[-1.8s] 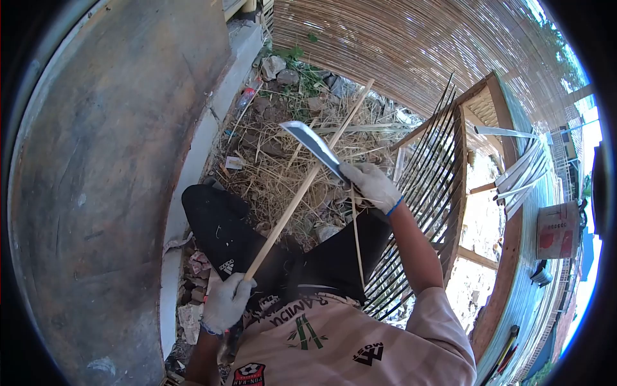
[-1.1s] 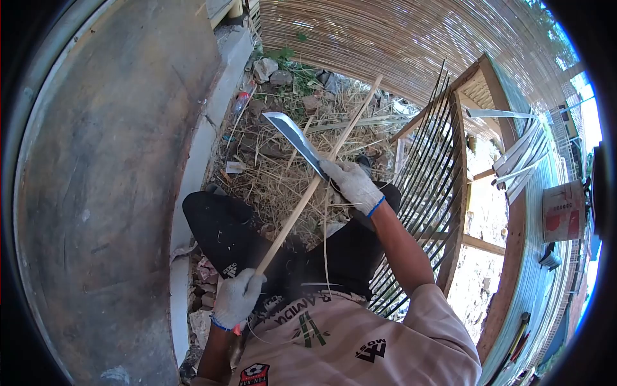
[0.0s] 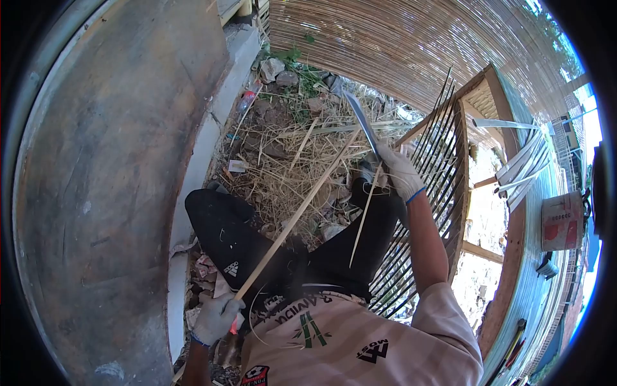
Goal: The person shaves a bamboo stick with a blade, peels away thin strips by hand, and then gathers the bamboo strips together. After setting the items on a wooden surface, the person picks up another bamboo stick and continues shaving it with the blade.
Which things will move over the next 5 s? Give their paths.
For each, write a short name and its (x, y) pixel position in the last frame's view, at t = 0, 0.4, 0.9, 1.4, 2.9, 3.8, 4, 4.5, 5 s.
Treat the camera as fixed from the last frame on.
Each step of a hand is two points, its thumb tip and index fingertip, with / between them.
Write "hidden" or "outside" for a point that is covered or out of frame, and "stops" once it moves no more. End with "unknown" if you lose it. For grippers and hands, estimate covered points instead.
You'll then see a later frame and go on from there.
machete with black handle: (371, 141) (282, 217) (312, 183) (329, 160) (289, 204) (313, 141) (338, 117) (377, 104) (413, 107)
thin flat bamboo strip: (301, 210) (315, 187) (311, 208) (313, 206) (306, 190) (304, 185) (307, 190) (308, 212) (282, 217)
left hand: (236, 300)/(240, 304) (268, 262)/(277, 272) (258, 282)/(267, 291) (241, 300)/(248, 306) (260, 272)/(274, 283) (242, 292)/(254, 299) (238, 302)/(248, 310) (229, 314)/(237, 323) (211, 323)/(219, 330)
right hand: (379, 143)/(371, 159) (294, 217)/(296, 233) (320, 184)/(320, 202) (340, 163)/(338, 181) (299, 204)/(301, 220) (323, 144)/(325, 159) (348, 122)/(347, 139) (385, 113)/(378, 121) (415, 98)/(403, 110)

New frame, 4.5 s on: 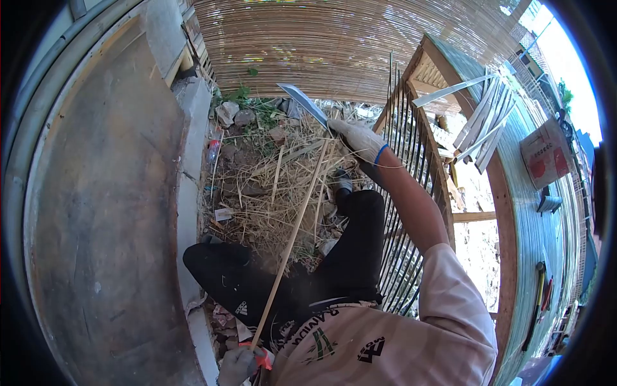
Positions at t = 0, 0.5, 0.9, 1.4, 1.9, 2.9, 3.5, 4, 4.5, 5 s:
machete with black handle: (323, 120) (359, 108) (297, 170) (292, 166) (276, 190) (267, 223) (277, 192) (279, 183) (327, 122) (257, 241)
thin flat bamboo strip: (292, 239) (272, 251) (274, 227) (276, 226) (265, 217) (282, 214) (282, 225) (280, 231) (279, 256) (274, 221)
left hand: (250, 350)/(260, 356) (237, 363)/(247, 367) (251, 339)/(249, 343) (252, 332)/(244, 318) (270, 276)/(271, 270) (274, 273)/(273, 266) (270, 296)/(269, 290) (261, 314)/(263, 307) (258, 331)/(257, 323) (270, 257)/(267, 252)
right hand: (333, 125)/(330, 134) (358, 100)/(351, 115) (308, 173)/(302, 178) (301, 171)/(299, 182) (285, 191)/(288, 202) (272, 223)/(284, 233) (283, 193)/(294, 206) (283, 186)/(297, 195) (332, 123)/(329, 141) (264, 241)/(273, 245)

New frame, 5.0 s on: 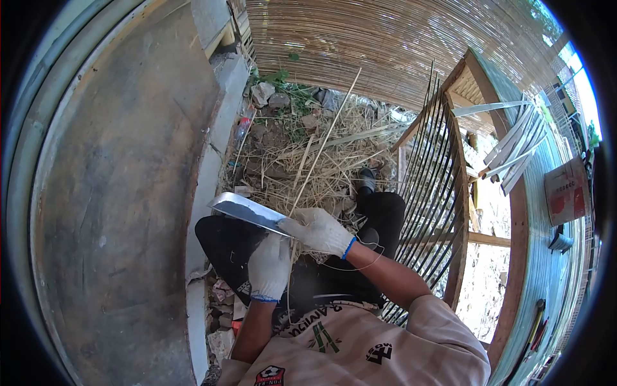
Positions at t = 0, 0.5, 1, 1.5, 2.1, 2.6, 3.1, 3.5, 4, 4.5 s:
machete with black handle: (275, 222) (288, 202) (328, 155) (357, 130) (347, 146) (311, 184) (294, 206) (297, 207) (307, 206) (290, 220)
thin flat bamboo strip: (295, 205) (294, 216) (298, 229) (288, 253) (287, 245) (287, 225) (282, 272) (286, 274) (283, 262) (284, 270)
left hand: (285, 240)/(283, 235) (281, 251)/(277, 241) (266, 285)/(265, 275) (248, 315)/(247, 305) (252, 308)/(246, 296) (299, 208)/(297, 187) (293, 215)/(305, 213) (296, 221)/(303, 214) (287, 232)/(286, 214) (285, 227)/(290, 231)
right hand: (282, 223)/(290, 228) (293, 202)/(301, 212) (334, 159)/(337, 173) (362, 137)/(359, 153) (354, 148)/(340, 156) (311, 207)/(319, 177) (304, 224)/(311, 176) (307, 220)/(308, 174) (319, 219)/(315, 193) (302, 228)/(297, 211)

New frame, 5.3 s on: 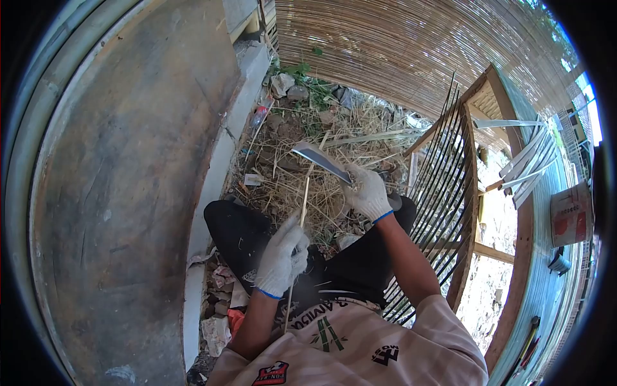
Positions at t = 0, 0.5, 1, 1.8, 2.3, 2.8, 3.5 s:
machete with black handle: (340, 174) (306, 204) (327, 185) (329, 178) (300, 219) (314, 205) (322, 182)
thin flat bamboo strip: (297, 251) (292, 257) (294, 257) (292, 261) stops
left hand: (301, 228)/(299, 210) (296, 223)/(301, 215) (296, 226)/(306, 212) (293, 235)/(304, 218) (290, 226)/(296, 231) (290, 228)/(304, 218) (288, 237)/(307, 232)
right hand: (341, 183)/(345, 169) (321, 208)/(313, 188) (336, 199)/(334, 173) (338, 196)/(336, 169) (317, 224)/(307, 201) (325, 220)/(319, 190) (330, 198)/(330, 174)

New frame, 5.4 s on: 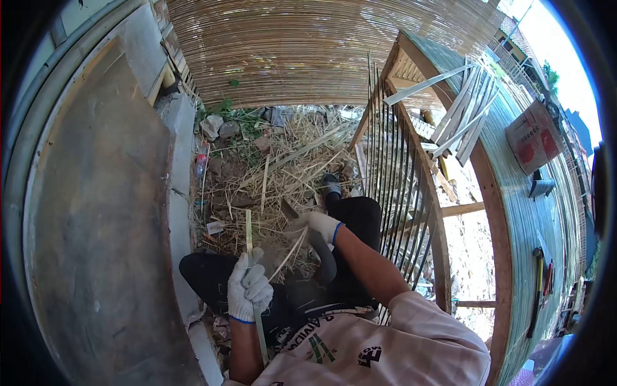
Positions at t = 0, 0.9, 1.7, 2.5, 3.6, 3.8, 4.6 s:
machete with black handle: (303, 226) hidden (292, 209) (555, 258) (530, 225) stops
thin flat bamboo strip: (254, 288) (239, 289) (282, 245) (496, 269) (297, 108) (252, 129) (492, 143)
left hand: (240, 256)/(257, 249) (224, 261)/(238, 252) (278, 212)/(298, 220) (521, 253)/(518, 269) outside outside (329, 156)/(321, 159)
right hand: (296, 223)/(289, 223) (292, 253)/(302, 223) (318, 244)/(326, 217) (526, 288)/(538, 281) (257, 320)/(245, 313) (256, 322)/(257, 332) (511, 102)/(493, 114)

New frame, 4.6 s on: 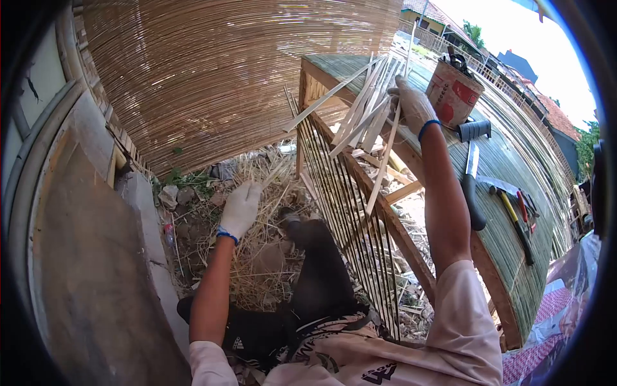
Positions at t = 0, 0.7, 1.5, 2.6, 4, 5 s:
green bamboo stick: (275, 172) (275, 172) (264, 191) (234, 164) (96, 214) (124, 197)
pale bamboo stick: (277, 174) (277, 174) (265, 191) (233, 177) (88, 231) (107, 274)
left hand: (259, 189)/(256, 195) (228, 269)/(223, 268) (233, 243)/(231, 241) (221, 260)/(220, 259) (104, 228)/(111, 227) (117, 274)/(117, 280)
right hand: (399, 77)/(389, 96) (285, 127)/(295, 93) (247, 198)/(253, 201) (215, 183)/(224, 182) (182, 255)/(181, 250) (213, 267)/(213, 260)

